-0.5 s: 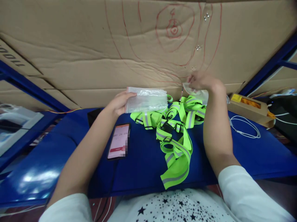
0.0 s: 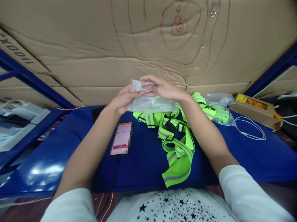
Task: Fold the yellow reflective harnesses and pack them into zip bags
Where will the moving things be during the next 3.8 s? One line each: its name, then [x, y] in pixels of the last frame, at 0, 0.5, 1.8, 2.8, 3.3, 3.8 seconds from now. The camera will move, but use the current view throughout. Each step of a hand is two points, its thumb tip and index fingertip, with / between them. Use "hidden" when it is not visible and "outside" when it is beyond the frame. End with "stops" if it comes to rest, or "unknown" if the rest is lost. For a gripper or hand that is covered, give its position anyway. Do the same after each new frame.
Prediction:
stack of clear zip bags: [149, 104] [143, 95] [146, 98] [139, 91] [118, 105] [122, 112]
clear zip bag: [220, 100] [220, 98] [173, 104] [140, 88] hidden hidden
left hand: [147, 92]/[145, 87] [132, 90]/[135, 87] [140, 94]/[141, 91] [134, 89]/[133, 79] [120, 99]/[117, 98] unknown
right hand: [148, 88]/[139, 82] [216, 88]/[224, 90] [179, 95]/[171, 84] [149, 85]/[149, 80] [124, 98]/[126, 88] [129, 110]/[128, 103]

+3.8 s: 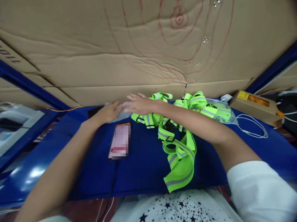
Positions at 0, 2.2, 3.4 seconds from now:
clear zip bag: [221, 113] [172, 144] [180, 146]
yellow reflective harness: [219, 112] [180, 144] [185, 142]
right hand: [127, 111]/[126, 103] [200, 136]/[197, 142] [180, 161]/[183, 166]

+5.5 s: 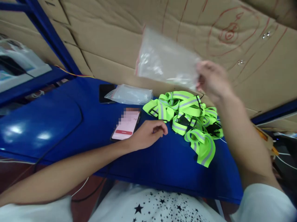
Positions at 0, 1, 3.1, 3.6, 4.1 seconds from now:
clear zip bag: [168, 60] [131, 95] [129, 93] stops
left hand: [162, 131]/[166, 135] [138, 93]/[137, 87] [134, 103]/[140, 100] unknown
right hand: [200, 65]/[192, 68] [141, 103]/[139, 94] [253, 126]/[258, 127] [242, 130]/[247, 131] [232, 132]/[234, 129]

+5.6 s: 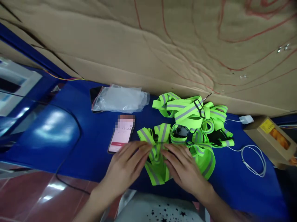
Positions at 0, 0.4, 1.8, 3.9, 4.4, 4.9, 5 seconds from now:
yellow reflective harness: [156, 151] [159, 151] [177, 161] hidden hidden [182, 143] [198, 152]
left hand: [146, 154]/[155, 147] [155, 139]/[164, 128] [177, 149]/[176, 142] unknown
right hand: [167, 162]/[159, 154] [147, 189]/[148, 167] [215, 154]/[200, 135] unknown

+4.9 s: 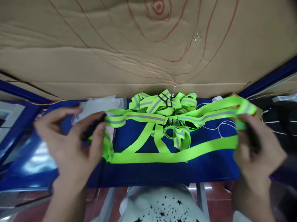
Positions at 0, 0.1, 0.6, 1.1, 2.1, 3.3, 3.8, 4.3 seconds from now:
yellow reflective harness: [160, 134] [165, 137] [168, 140] [164, 129] [148, 103] [150, 108] [153, 108] [149, 110]
left hand: [106, 128]/[103, 115] [125, 129]/[134, 113] [152, 127]/[165, 110] [159, 112]/[167, 73] [148, 108]/[159, 99] [154, 98]/[163, 88] [162, 131]/[168, 114] [148, 101]/[158, 82]

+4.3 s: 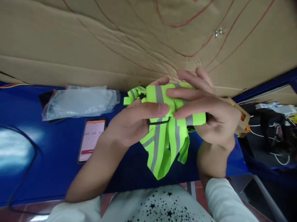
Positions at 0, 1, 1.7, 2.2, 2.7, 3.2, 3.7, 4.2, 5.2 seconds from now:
yellow reflective harness: [168, 117] [172, 109] [170, 102] [183, 100] [165, 100] [152, 93] [158, 95] [164, 95] [175, 95]
left hand: [176, 109]/[177, 81] [160, 88]/[175, 91] [171, 108]/[159, 75] [185, 125]/[183, 105] [169, 112]/[157, 72] [153, 111]/[146, 68] [164, 108]/[176, 77] [176, 119]/[168, 57] [185, 103]/[172, 88]
right hand: [190, 121]/[178, 115] [186, 112]/[177, 106] [165, 107]/[167, 88] [183, 107]/[182, 94] [182, 117]/[178, 77] [175, 101]/[160, 82] [169, 87]/[161, 89] [166, 85]/[159, 81] [195, 86]/[174, 85]

